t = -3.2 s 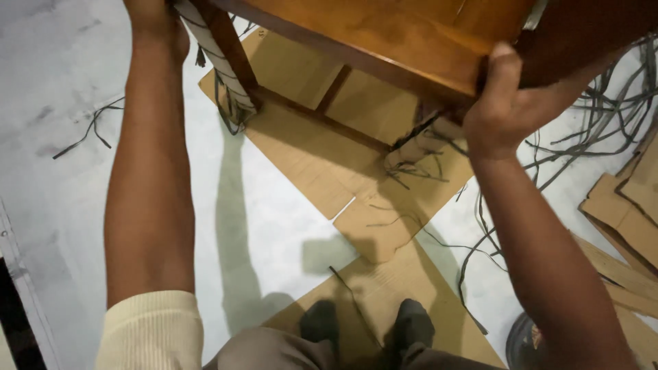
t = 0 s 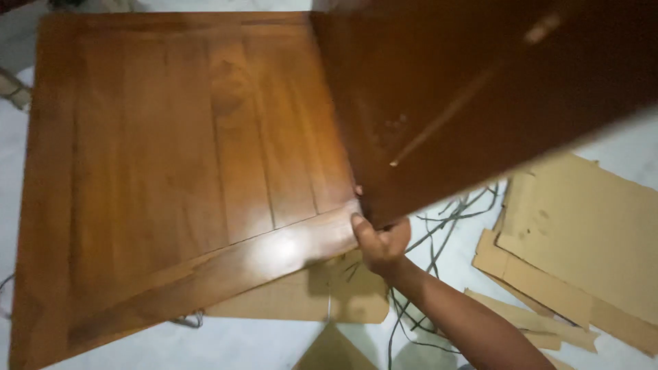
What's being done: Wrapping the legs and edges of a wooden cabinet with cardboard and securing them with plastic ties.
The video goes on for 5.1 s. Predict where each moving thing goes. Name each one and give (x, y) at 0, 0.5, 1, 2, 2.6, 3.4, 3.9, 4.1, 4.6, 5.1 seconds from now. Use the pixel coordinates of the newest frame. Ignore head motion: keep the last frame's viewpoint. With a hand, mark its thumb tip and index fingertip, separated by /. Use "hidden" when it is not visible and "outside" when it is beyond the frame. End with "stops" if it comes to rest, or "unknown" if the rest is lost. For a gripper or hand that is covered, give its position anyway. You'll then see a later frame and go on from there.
wooden chair: (267, 154) (222, 184) (171, 273) stops
flat cardboard strip: (529, 319) (529, 319) (529, 319) (529, 319) (529, 319) (529, 319) (524, 306) (489, 304) (476, 349) (476, 349)
folded narrow cardboard strip: (540, 340) (540, 340) (540, 340) (540, 340) (540, 340) (540, 340) (540, 340) (540, 340) (540, 340) (488, 331)
right hand: (361, 223)/(363, 197) (340, 216)/(356, 177) (369, 297)/(369, 275) (475, 306)/(478, 294) (427, 321)/(428, 298) (461, 302)/(473, 296) (462, 287)/(464, 276) (434, 284)/(431, 278) (429, 305)/(433, 300) (432, 298)/(440, 291)

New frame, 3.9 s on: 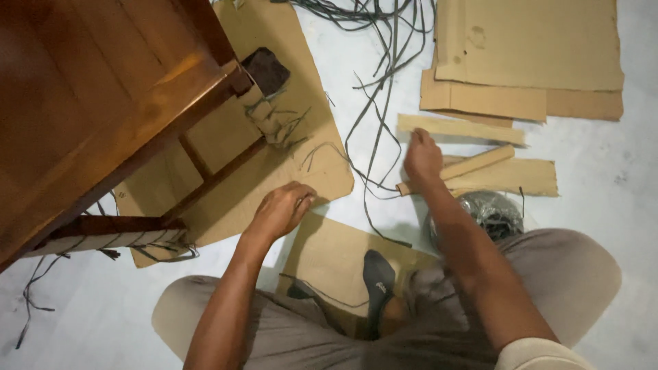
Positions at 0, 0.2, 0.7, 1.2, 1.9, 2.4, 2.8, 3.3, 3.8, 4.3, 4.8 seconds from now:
flat cardboard strip: (463, 131) (416, 132) (407, 184) stops
folded narrow cardboard strip: (459, 169) (459, 169) (459, 169) (440, 163) (289, 177) (272, 268) (262, 238) (215, 214) (196, 201) (179, 204) (188, 205)
left hand: (309, 199)/(310, 196) (311, 198)/(313, 193) (306, 199)/(309, 194) (301, 207)/(304, 204) (293, 203)/(293, 196) (277, 219)/(285, 195) (264, 227)/(259, 217) (209, 215)/(215, 206) (179, 212)/(180, 200) (177, 203)/(168, 195) (193, 212)/(191, 205)
right hand: (413, 144)/(413, 134) (377, 145)/(374, 142) (391, 175)/(395, 170) (402, 174)/(409, 166) (324, 204)/(327, 194) (326, 260)/(329, 240) (330, 205)/(331, 188) (286, 179)/(282, 168) (266, 169)/(272, 161) (243, 170)/(228, 165) (241, 175)/(229, 167)

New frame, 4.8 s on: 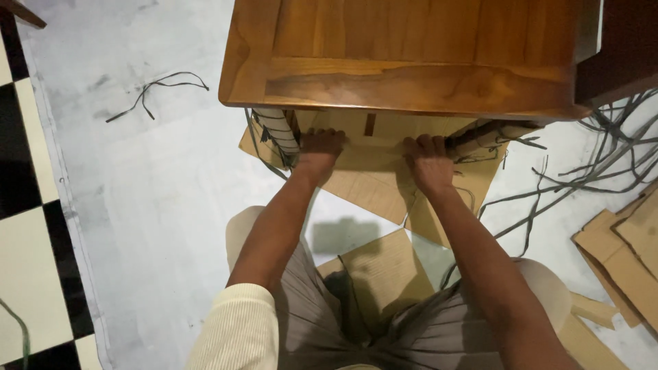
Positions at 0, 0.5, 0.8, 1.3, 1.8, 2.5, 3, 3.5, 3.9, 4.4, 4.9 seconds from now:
black plastic tie: (472, 199) (472, 199) (472, 199) (472, 199) (472, 199) (472, 199) (472, 199) (466, 227) (471, 225) (485, 235) (468, 220)
left hand: (340, 148)/(341, 141) (343, 151)/(344, 135) (342, 150)/(343, 139) (347, 146)/(342, 141) (342, 149)/(344, 130) (428, 241)/(433, 217) (433, 247)/(438, 226) (433, 247)/(437, 227) (434, 246)/(438, 227) (468, 252)/(482, 237) (473, 227)/(466, 231)
right hand: (407, 157)/(406, 143) (406, 157)/(405, 140) (408, 155)/(407, 139) (404, 160)/(412, 146) (411, 167)/(413, 141) (451, 248)/(457, 239) (536, 236)/(536, 230) (463, 253)/(460, 249) (467, 246)/(465, 242) (497, 254)/(497, 249) (483, 229)/(471, 226)

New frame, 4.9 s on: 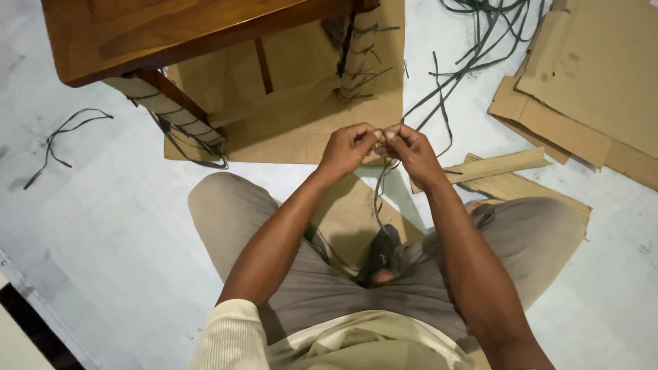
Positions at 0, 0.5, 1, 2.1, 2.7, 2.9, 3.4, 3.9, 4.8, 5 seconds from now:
folded narrow cardboard strip: (275, 103) (275, 103) (275, 103) (275, 103) (275, 103) (275, 103) (275, 103) (275, 103) (280, 113) (280, 118)
black plastic tie: (380, 137) (373, 122) (371, 125) (368, 128) (362, 128) (362, 128) (354, 145) (342, 153) (350, 141) (342, 133)
left hand: (378, 136)/(377, 144) (357, 121)/(366, 128) (346, 110)/(356, 110) (348, 112)/(359, 109) (343, 109)/(347, 112) (344, 110)/(343, 115) (336, 110)/(337, 115) (328, 112)/(329, 120) (321, 110)/(321, 85) (326, 108)/(321, 94)
right hand: (388, 135)/(380, 138) (389, 133)/(378, 141) (388, 137)/(378, 144) (384, 139)/(372, 143) (381, 142)/(371, 145) (381, 142)/(373, 146) (366, 152)/(359, 159) (353, 159)/(352, 163) (365, 154)/(361, 155) (354, 144)/(354, 150)

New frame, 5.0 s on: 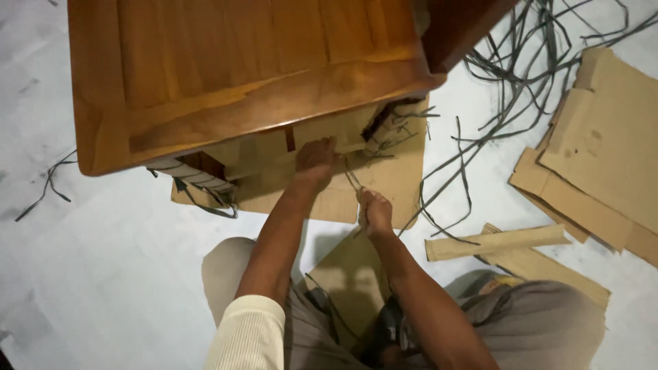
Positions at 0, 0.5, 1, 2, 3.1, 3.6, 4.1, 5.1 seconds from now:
black plastic tie: (353, 178) (352, 171) (350, 174) (355, 167) stops
left hand: (338, 155)/(333, 140) (352, 156)/(342, 161) (353, 148)/(337, 145) (356, 161)/(353, 154) (348, 168)/(351, 155) (354, 169)/(353, 157) (354, 162)/(349, 152) (354, 160)/(346, 155)
right hand: (365, 190)/(364, 196) (364, 167)/(366, 179) (356, 171)/(358, 181) (355, 179)/(357, 175) (366, 169)/(369, 168) (362, 174)/(364, 172) (359, 171)/(354, 169) (360, 167)/(356, 159)

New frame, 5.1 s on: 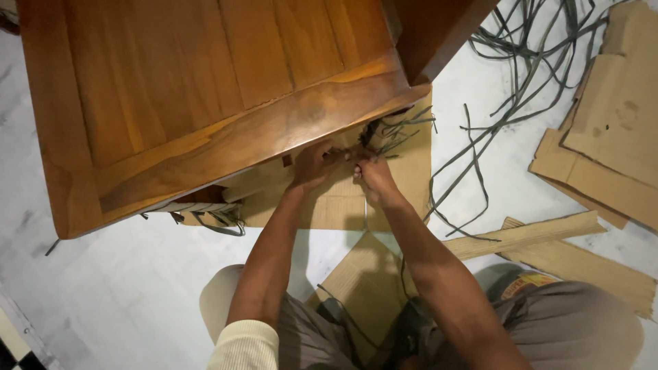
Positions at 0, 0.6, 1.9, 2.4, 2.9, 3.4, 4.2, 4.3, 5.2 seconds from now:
right hand: (357, 162)/(352, 154) (358, 168)/(358, 169) (361, 167)/(356, 151) (360, 164)/(361, 160) (353, 156)/(352, 146) (351, 163)/(350, 151) (357, 164)/(351, 154) (357, 166)/(351, 156) (356, 170)/(357, 172)

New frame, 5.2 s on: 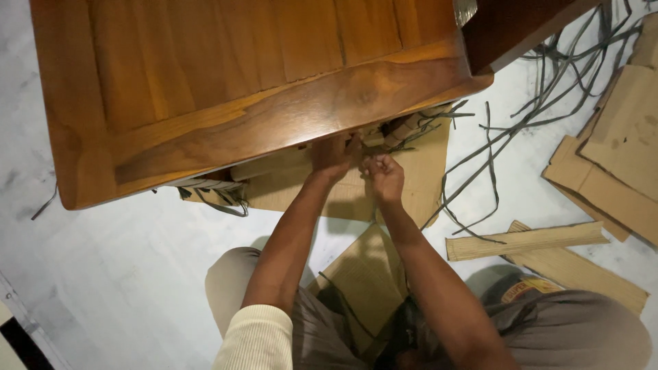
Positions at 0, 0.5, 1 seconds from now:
folded narrow cardboard strip: (298, 158) (299, 158) (279, 154)
black plastic tie: (363, 154) (359, 162) (375, 141)
left hand: (362, 136)/(356, 136) (365, 137)/(358, 131) (366, 139)/(356, 122)
right hand: (367, 160)/(368, 163) (365, 176)/(363, 177) (364, 193)/(362, 189)

